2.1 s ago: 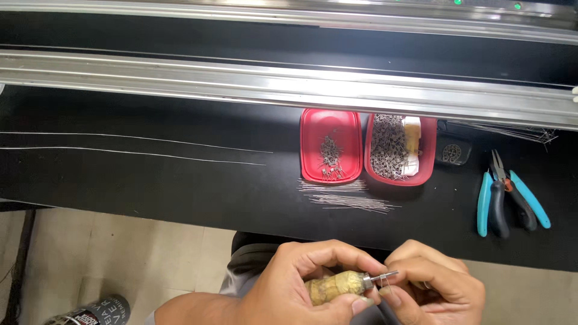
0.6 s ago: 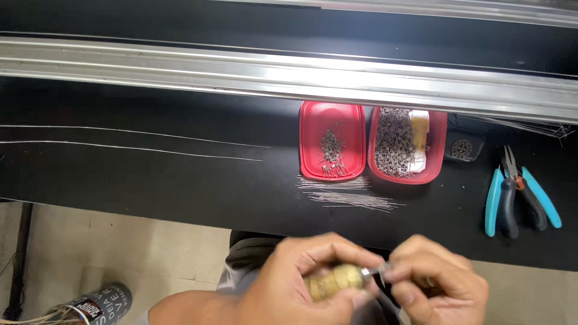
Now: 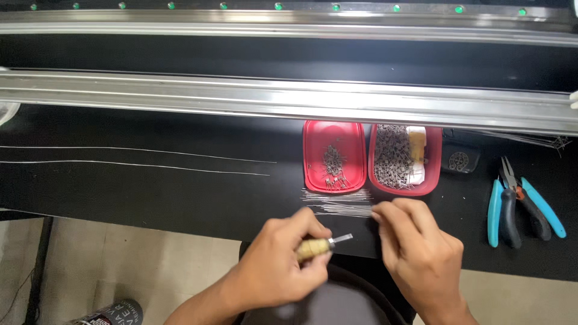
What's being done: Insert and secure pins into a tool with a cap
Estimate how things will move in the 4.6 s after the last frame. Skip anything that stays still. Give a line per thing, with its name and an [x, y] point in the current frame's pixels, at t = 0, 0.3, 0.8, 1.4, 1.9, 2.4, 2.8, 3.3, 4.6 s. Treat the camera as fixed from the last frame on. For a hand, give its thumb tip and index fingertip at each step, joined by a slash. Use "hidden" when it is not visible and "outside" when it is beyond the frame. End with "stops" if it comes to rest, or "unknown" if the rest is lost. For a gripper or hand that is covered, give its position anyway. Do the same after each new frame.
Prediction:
wooden-handled mandrel tool: [318, 246] [334, 262] [344, 281] [326, 275] [336, 277] [341, 283] [335, 277] [340, 265] [395, 313]
wooden cap tool with metal ends: [414, 270] [419, 262] [389, 266] [393, 281] [372, 280] [372, 278] [369, 278] [365, 263] [447, 248]
thin metal pin: hidden [400, 238] [359, 245] [342, 279] [354, 255] [353, 281] [352, 265] [354, 266] hidden
left hand: [321, 252]/[320, 237] [338, 276]/[340, 257] [347, 293]/[347, 262] [327, 289]/[336, 278] [340, 293]/[345, 253] [337, 289]/[347, 284] [337, 288]/[351, 274] [337, 262]/[330, 260] [404, 307]/[406, 307]
right hand: [377, 212]/[376, 210] [390, 248]/[384, 248] [357, 266]/[363, 276] [376, 285]/[380, 279] [368, 295]/[363, 271] [387, 286]/[366, 282] [360, 278]/[362, 264] [379, 256]/[381, 272] [414, 224]/[406, 226]

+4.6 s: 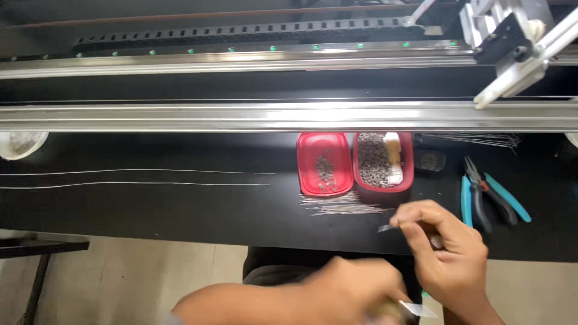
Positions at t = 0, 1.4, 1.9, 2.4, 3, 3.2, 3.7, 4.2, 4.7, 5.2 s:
wooden-handled mandrel tool: [394, 310] hidden hidden hidden [317, 242] [324, 244] [337, 255] [301, 205] [324, 268] [330, 281]
wooden cap tool with metal ends: [436, 241] hidden hidden [342, 234] [345, 236] [350, 243] [362, 250] [385, 256] [409, 262] [389, 254]
thin metal pin: [390, 226] hidden hidden hidden [331, 240] [341, 253] [352, 254] hidden hidden hidden
thin metal pin: hidden hidden hidden hidden hidden hidden hidden hidden [375, 257] [354, 264]

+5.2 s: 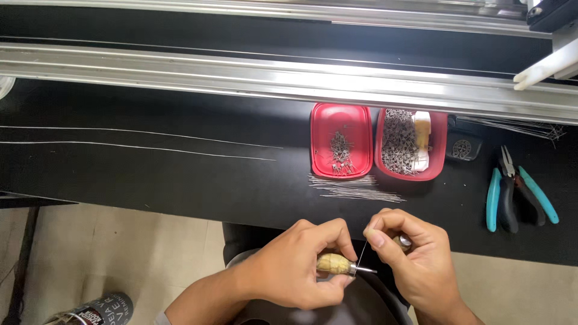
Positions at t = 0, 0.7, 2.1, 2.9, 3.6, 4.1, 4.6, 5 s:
wooden-handled mandrel tool: [339, 265] [350, 282] [345, 265] [348, 260] [314, 196] [329, 231] [343, 255] [349, 270]
wooden cap tool with metal ends: [403, 242] [395, 238] [377, 263] [379, 258] [404, 242] [421, 231] [403, 244] [398, 242]
thin metal pin: [364, 248] [365, 250] [366, 287] [360, 259] hidden hidden hidden hidden
left hand: [343, 283]/[346, 262] [346, 285]/[361, 274] [347, 273]/[355, 249] [345, 272]/[353, 265] [322, 205]/[338, 190] [333, 239]/[332, 227] [351, 272]/[349, 250] [346, 279]/[360, 261]
right hand: [371, 232]/[371, 240] [366, 231]/[371, 245] [377, 262]/[377, 258] [380, 267]/[368, 237] [396, 212]/[386, 204] [397, 208]/[393, 208] [370, 235]/[371, 244] [369, 235]/[373, 250]

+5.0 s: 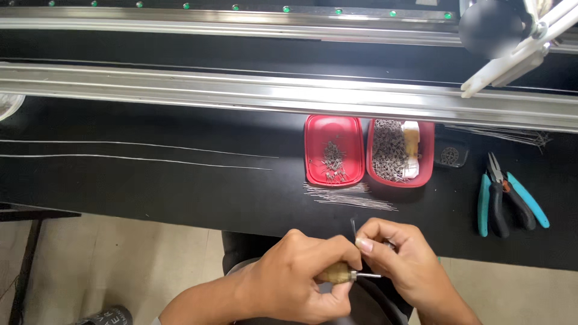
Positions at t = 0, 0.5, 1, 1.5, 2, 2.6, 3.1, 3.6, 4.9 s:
wooden-handled mandrel tool: [340, 274] [327, 260] [340, 269] [333, 263] [335, 263] [313, 215] [300, 212] [300, 229] [333, 261]
wooden cap tool with metal ends: [389, 246] [376, 258] [371, 265] [368, 263] [367, 257] [421, 225] hidden hidden [384, 262]
thin metal pin: [355, 242] [343, 262] [361, 283] [349, 252] [348, 260] hidden hidden hidden hidden
bunch of straight metal pins: [345, 196] [345, 196] [345, 196] [345, 196] [345, 196] [345, 196] [340, 198] [339, 206] [350, 208]
left hand: [339, 283]/[351, 264] [331, 275]/[338, 259] [337, 278]/[348, 253] [335, 276]/[347, 257] [333, 272]/[340, 268] [318, 232]/[329, 209] [303, 219]/[315, 190] [316, 239]/[313, 207] [347, 277]/[338, 253]
right hand: [361, 240]/[366, 254] [383, 265]/[382, 259] [375, 267]/[369, 271] [364, 265]/[366, 249] [369, 265]/[369, 252] [407, 239]/[406, 226] [361, 210]/[366, 186] [364, 210]/[363, 204] [353, 258]/[356, 262]

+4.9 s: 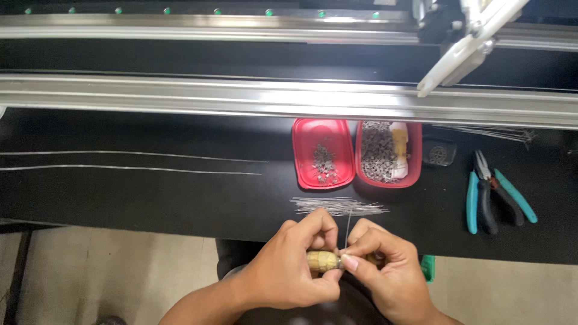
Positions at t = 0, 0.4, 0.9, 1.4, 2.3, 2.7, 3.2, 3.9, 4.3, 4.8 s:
wooden-handled mandrel tool: [323, 261] [344, 288] [316, 265] [326, 269] [326, 266] [329, 267] [318, 259] [300, 242] [320, 266] [330, 282]
wooden cap tool with metal ends: [374, 259] [380, 250] [363, 260] [360, 270] [357, 262] [361, 260] [383, 245] [383, 247] [383, 249] [373, 244]
thin metal pin: [347, 235] [351, 254] [333, 266] [345, 289] [343, 279] [346, 266] hidden hidden hidden hidden
left hand: [337, 276]/[329, 253] [327, 278]/[342, 281] [321, 279]/[327, 262] [333, 283]/[337, 266] [326, 275]/[334, 247] [327, 273]/[336, 265] [318, 268]/[324, 245] [303, 246]/[302, 231] [328, 281]/[329, 260] [329, 291]/[341, 274]
right hand: [344, 257]/[347, 261] [351, 244]/[357, 258] [373, 270]/[368, 265] [363, 273]/[357, 259] [362, 262]/[360, 265] [372, 266]/[365, 261] [374, 260]/[375, 243] [355, 215]/[354, 210] [354, 242]/[353, 247] [345, 241]/[353, 256]

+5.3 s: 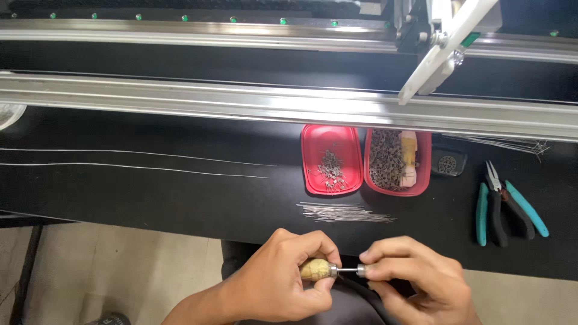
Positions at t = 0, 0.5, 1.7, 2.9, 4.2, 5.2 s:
wooden-handled mandrel tool: [320, 269] [331, 274] [334, 267] [316, 243] [325, 277] [336, 274]
wooden cap tool with metal ends: [368, 271] [365, 271] [369, 266] hidden [413, 264] [370, 268]
thin metal pin: [339, 274] [347, 278] [351, 265] hidden hidden hidden
thin metal pin: hidden hidden hidden [362, 213] [347, 285] [351, 271]
left hand: [325, 284]/[331, 270] [330, 281]/[339, 255] [335, 277]/[344, 267] [323, 253]/[321, 239] [332, 293]/[340, 280] [337, 283]/[338, 283]
right hand: [377, 282]/[376, 275] [368, 271]/[363, 272] [361, 267]/[361, 261] [380, 217]/[378, 213] [407, 273]/[408, 239] [372, 283]/[361, 243]

